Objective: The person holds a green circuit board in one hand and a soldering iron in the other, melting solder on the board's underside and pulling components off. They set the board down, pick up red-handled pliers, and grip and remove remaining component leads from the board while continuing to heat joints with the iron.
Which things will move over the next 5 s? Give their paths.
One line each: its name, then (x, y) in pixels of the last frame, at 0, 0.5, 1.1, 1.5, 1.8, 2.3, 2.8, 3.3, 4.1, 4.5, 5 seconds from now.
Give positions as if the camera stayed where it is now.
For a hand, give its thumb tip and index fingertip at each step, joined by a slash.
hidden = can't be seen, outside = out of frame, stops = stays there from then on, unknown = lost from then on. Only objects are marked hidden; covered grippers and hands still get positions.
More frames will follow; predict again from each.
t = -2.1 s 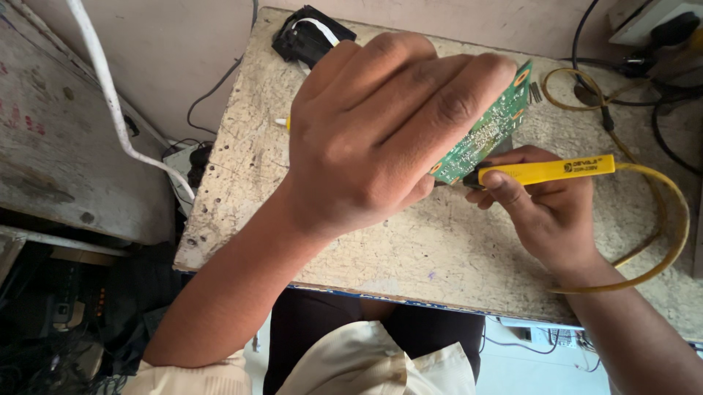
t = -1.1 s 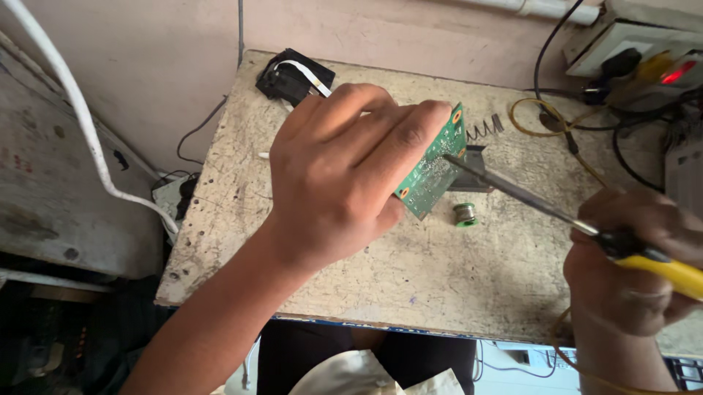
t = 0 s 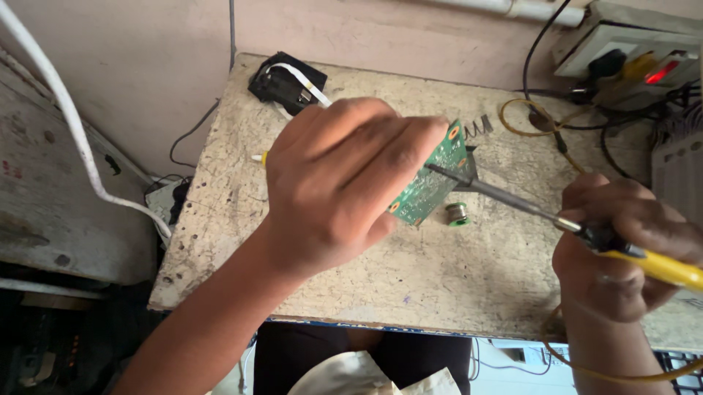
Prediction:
green circuit board: (433, 178) hidden hidden hidden hidden (444, 181) (450, 171) (339, 192) (359, 189) (390, 170) (470, 217)
yellow soldering iron: (615, 245) (624, 267) (628, 267) (622, 263) (616, 260) (614, 260) (622, 269) (597, 131) (514, 179) (519, 175) (549, 210)
clear desoldering pump with yellow ends: (261, 159) (261, 159) (261, 159) (261, 159) (261, 159) (261, 159) (261, 159) (330, 146) (305, 148) stops
left hand: (408, 133)/(442, 124) (453, 184)/(457, 173) (446, 186)/(458, 169) (441, 152)/(455, 149) (436, 152)/(443, 149) (440, 148)/(451, 133) (387, 103)/(414, 46) (332, 167)/(315, 129) (374, 213)/(357, 170) (398, 206)/(392, 152) (428, 265)/(462, 175)
right hand: (623, 269)/(636, 231) (619, 293)/(646, 251) (618, 285)/(641, 250) (627, 284)/(641, 246) (620, 280)/(635, 243) (622, 277)/(642, 244) (611, 265)/(620, 239) (599, 179)/(601, 165) (508, 191)/(502, 177) (507, 192)/(503, 182) (437, 269)/(535, 222)

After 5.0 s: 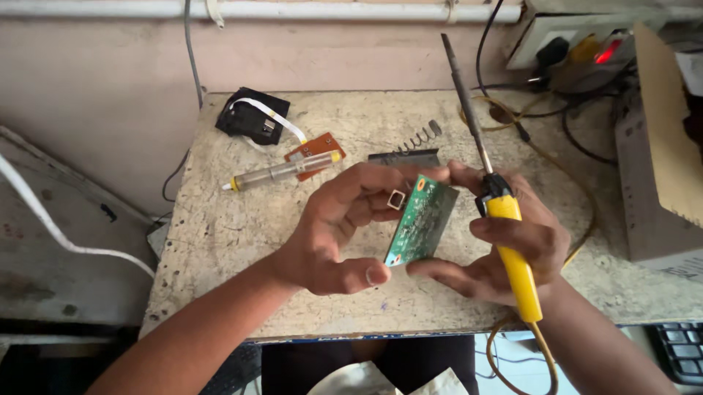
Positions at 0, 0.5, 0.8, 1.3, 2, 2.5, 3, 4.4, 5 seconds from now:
green circuit board: (422, 222) (418, 227) (415, 232) (414, 242) (412, 248) (413, 246) (412, 246) (406, 251) (383, 185)
yellow soldering iron: (500, 203) (494, 219) (488, 230) (487, 233) (491, 248) (490, 247) (489, 245) (492, 264) hidden
left hand: (383, 273)/(411, 183) (389, 234)/(393, 195) (389, 228)/(390, 206) (391, 229)/(385, 221) (394, 232)/(375, 233) (394, 234)/(380, 228) (391, 226)/(383, 224) (369, 250)/(384, 254) (343, 228)/(356, 207)
right hand: (410, 273)/(486, 218) (417, 259)/(467, 231) (413, 261)/(468, 241) (412, 281)/(464, 246) (408, 291)/(471, 261) (409, 291)/(470, 261) (406, 289)/(466, 259) (407, 275)/(461, 277) (611, 212)/(600, 203)

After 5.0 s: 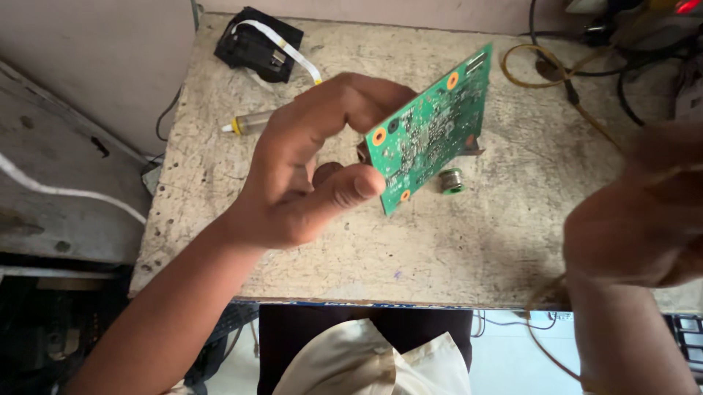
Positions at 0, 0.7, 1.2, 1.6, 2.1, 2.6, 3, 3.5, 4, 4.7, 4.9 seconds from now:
green circuit board: (431, 132) (416, 160) (388, 171) (406, 169) (431, 158) (459, 150) (435, 168) (438, 189) stops
yellow soldering iron: hidden hidden (630, 127) (634, 149) (640, 154) (637, 169) (659, 168) (652, 172) (651, 173) (662, 175) (653, 173)
left hand: (375, 183)/(385, 159) (343, 157)/(399, 149) (343, 149)/(384, 167) (356, 168)/(406, 159) (392, 193)/(400, 187) (412, 214)/(407, 200) (383, 195)/(403, 192) (384, 194)/(424, 188) (382, 194)/(418, 193) (372, 172)/(428, 180) (379, 176)/(417, 190)
right hand: (664, 189)/(651, 178) (694, 197)/(637, 175) outside/(640, 183) (690, 201)/(628, 139) outside/(637, 148) outside/(643, 145) outside/(642, 162) outside/(632, 179) outside/(629, 186) outside/(638, 180) outside/(640, 176)

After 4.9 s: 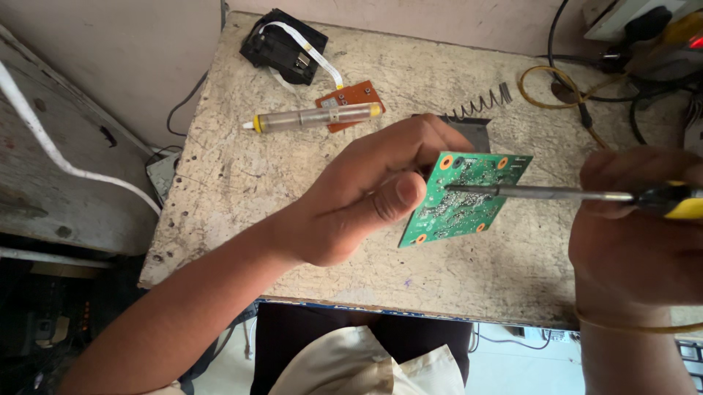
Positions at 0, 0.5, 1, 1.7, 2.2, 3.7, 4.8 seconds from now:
green circuit board: (465, 197) (469, 187) (467, 171) (483, 165) (487, 169) (484, 178) (475, 199)
yellow soldering iron: (663, 201) (664, 202) (663, 236) (657, 272) (658, 278) (674, 216) (626, 181)
left hand: (412, 183)/(439, 199) (418, 198)/(442, 198) (418, 192)/(430, 194) (411, 195)/(439, 187) (410, 208)/(428, 201) (415, 199)/(425, 202) (408, 183)/(426, 198)
right hand: outside/(650, 202) outside/(655, 196) outside/(659, 218) outside/(655, 247) outside/(651, 255) (700, 238)/(624, 194) (488, 243)/(591, 196)

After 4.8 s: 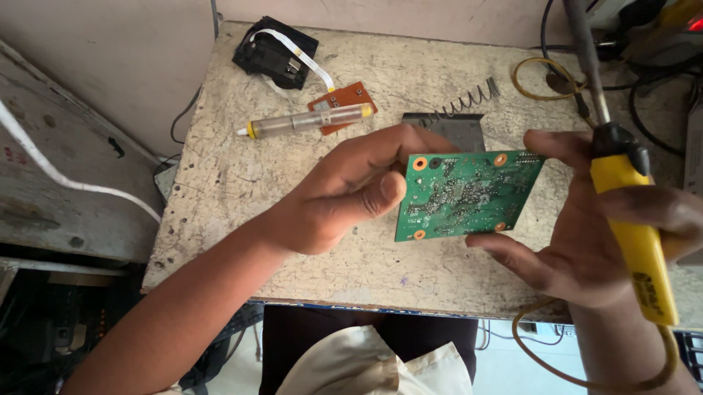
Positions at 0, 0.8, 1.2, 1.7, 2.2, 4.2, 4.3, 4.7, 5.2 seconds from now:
green circuit board: (466, 195) (462, 196) (458, 184) (439, 173) (393, 218) (421, 239) stops
yellow soldering iron: (618, 170) (605, 185) (592, 176) (509, 150) outside hidden hidden (536, 115) (494, 152)
red-handled pliers: hidden hidden hidden hidden hidden hidden (621, 189) (440, 158) (322, 139)
left hand: (393, 182)/(417, 196) (391, 182)/(428, 194) (405, 164)/(434, 153) (356, 208)/(361, 135) (348, 236)/(368, 172) (375, 112)/(376, 64) (384, 135)/(389, 76) (448, 240)/(441, 106) (358, 135)/(366, 127)
right hand: (485, 239)/(582, 187) (472, 237)/(566, 211) (464, 231)/(548, 190) (447, 228)/(495, 171) outside unknown

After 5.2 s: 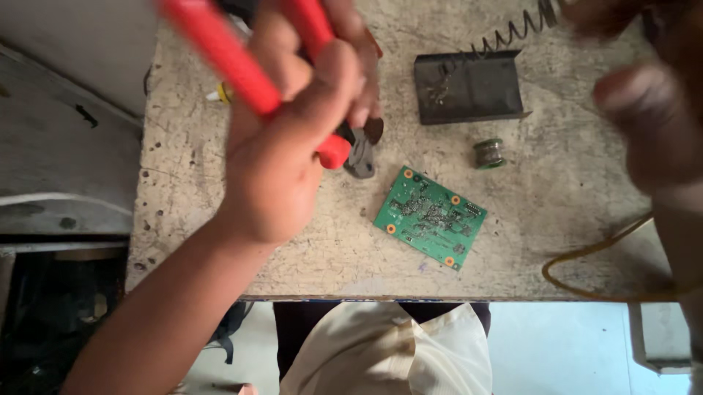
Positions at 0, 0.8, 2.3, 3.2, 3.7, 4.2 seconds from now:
green circuit board: (431, 217) (422, 215) (418, 211) (420, 210) (420, 210) (410, 204)
yellow soldering iron: (541, 93) (472, 144) (457, 153) (586, 73) (633, 100) (434, 111)
red-handled pliers: (302, 93) (318, 127) (306, 135) (329, 137) (308, 122) (311, 121)
left hand: (351, 84)/(362, 70) (305, 115)/(319, 99) (207, 94)/(251, 88) (249, 99)/(292, 87) (162, 66)/(236, 74) (221, 85)/outside
right hand: (538, 155)/(584, 69) (440, 276)/(466, 173) (439, 253)/(453, 188) (531, 107)/(553, 99) (524, 115)/(567, 73) (393, 240)/(430, 147)

